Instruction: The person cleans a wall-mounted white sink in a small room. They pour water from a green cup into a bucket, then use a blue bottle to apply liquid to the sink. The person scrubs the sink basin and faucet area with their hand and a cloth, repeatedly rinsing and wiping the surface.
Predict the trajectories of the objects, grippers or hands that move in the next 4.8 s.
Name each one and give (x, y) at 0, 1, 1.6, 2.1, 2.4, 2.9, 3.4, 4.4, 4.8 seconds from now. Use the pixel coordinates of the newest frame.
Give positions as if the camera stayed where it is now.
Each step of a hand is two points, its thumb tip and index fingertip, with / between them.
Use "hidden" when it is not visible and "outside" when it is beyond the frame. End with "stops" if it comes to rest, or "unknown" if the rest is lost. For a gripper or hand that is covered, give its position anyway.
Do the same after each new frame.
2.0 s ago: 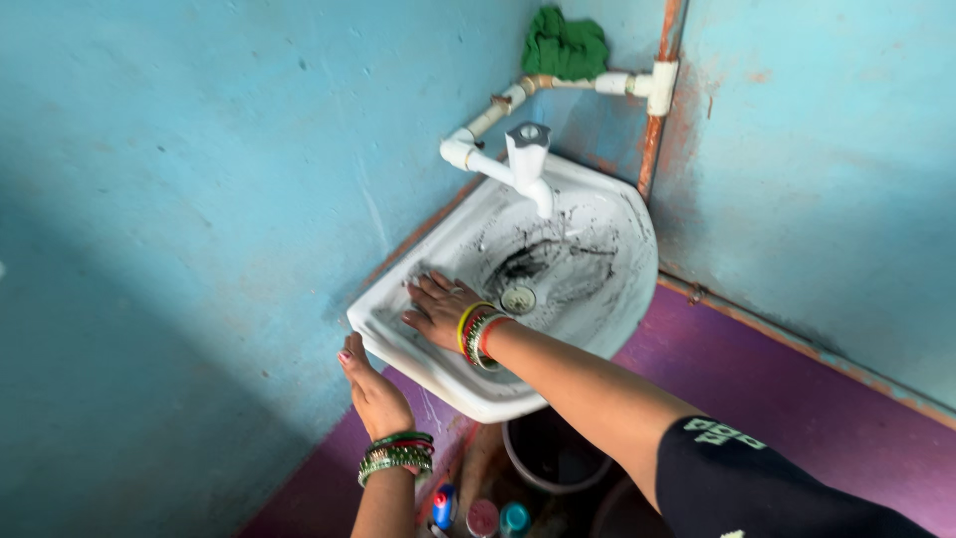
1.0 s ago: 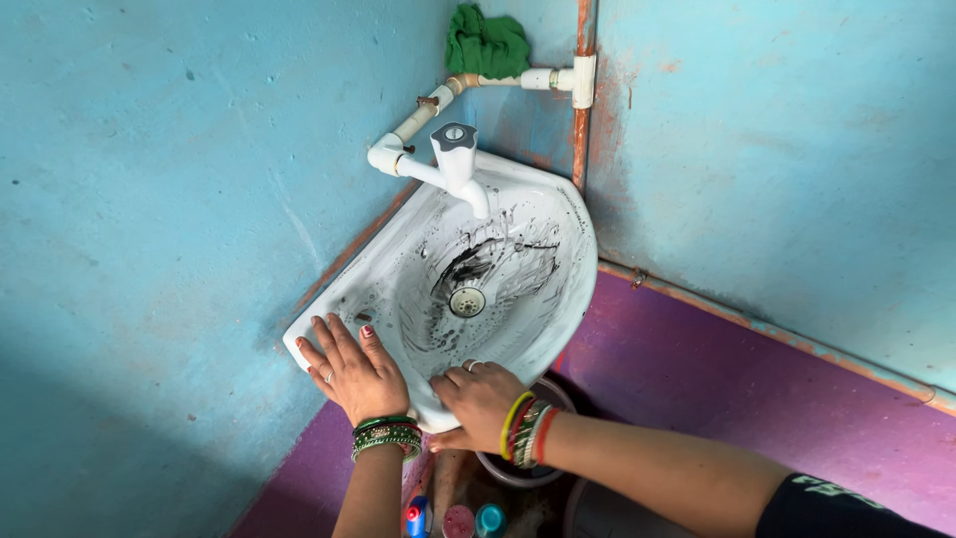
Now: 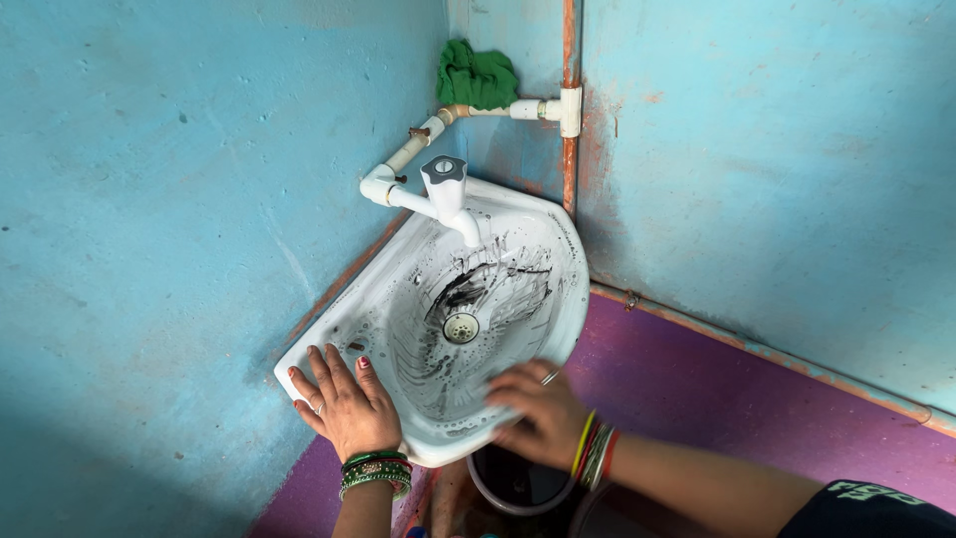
left hand: (363, 361)/(328, 346) (366, 360)/(334, 343) (368, 361)/(335, 347) (368, 357)/(333, 344) (373, 359)/(324, 347) (374, 365)/(322, 353) (372, 369)/(323, 359) (403, 373)/(345, 349) (408, 379)/(356, 354)
right hand: (497, 437)/(492, 406) (546, 335)/(545, 325) (532, 355)/(534, 348) (448, 423)/(465, 424) (457, 420)/(479, 421) (396, 421)/(407, 402) (489, 396)/(505, 393) (496, 397)/(479, 387) (531, 361)/(517, 352)

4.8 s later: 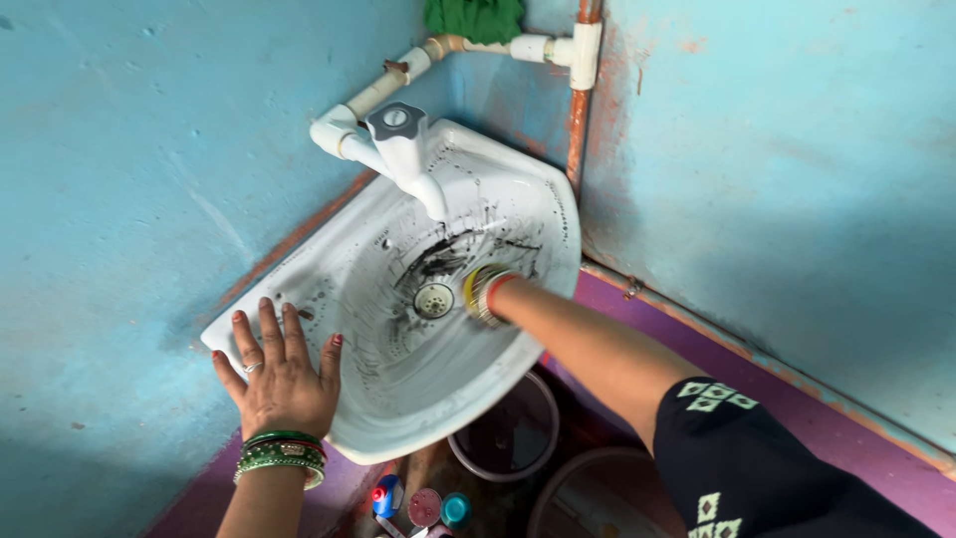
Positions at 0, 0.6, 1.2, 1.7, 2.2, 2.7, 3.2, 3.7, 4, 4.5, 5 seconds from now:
left hand: (336, 338)/(283, 304) (339, 338)/(290, 309) (336, 336)/(290, 308) (333, 334)/(290, 308) (336, 333)/(293, 307) (335, 332)/(293, 302) (337, 321)/(293, 296) (336, 319)/(291, 295) (334, 323)/(290, 301) (348, 329)/(291, 287) (359, 332)/(305, 285)
right hand: (493, 321)/(482, 309) (429, 290)/(427, 282) (430, 298)/(431, 291) (514, 334)/(520, 331) (501, 318)/(488, 310) (467, 340)/(449, 329) (427, 383)/(429, 379) (444, 382)/(445, 378) (527, 296)/(527, 290) (508, 340)/(508, 338) (466, 369)/(464, 366)

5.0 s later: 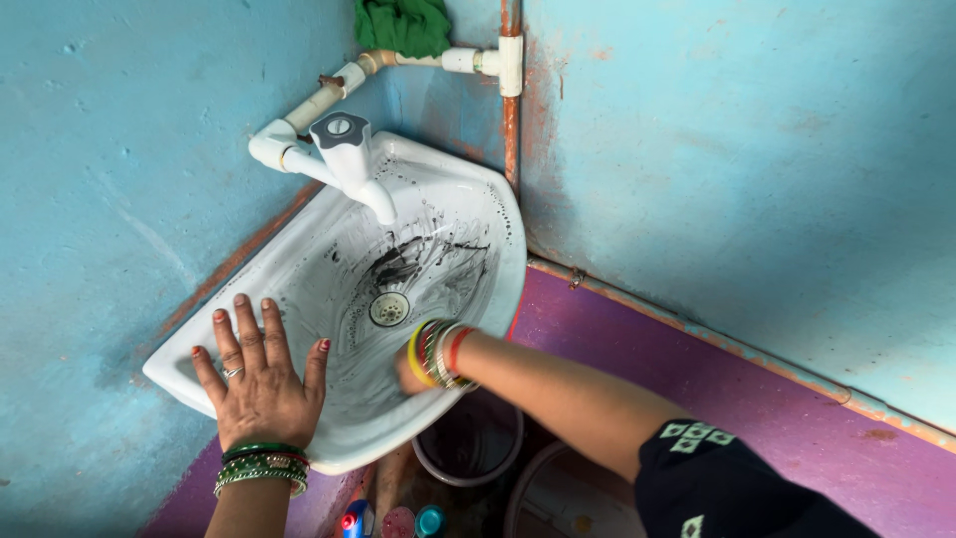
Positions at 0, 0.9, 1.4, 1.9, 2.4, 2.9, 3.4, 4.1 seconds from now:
small grey scrubbing cloth: hidden (398, 389) (386, 390) (376, 390) (368, 391) (361, 276) (358, 244) (367, 223)
right hand: (434, 379)/(432, 377) (404, 396)/(413, 395) (470, 331)/(476, 327) (450, 362)/(450, 357) (380, 384)/(384, 381) (360, 283)/(359, 278) (351, 263)/(357, 243) (372, 230)/(358, 210)

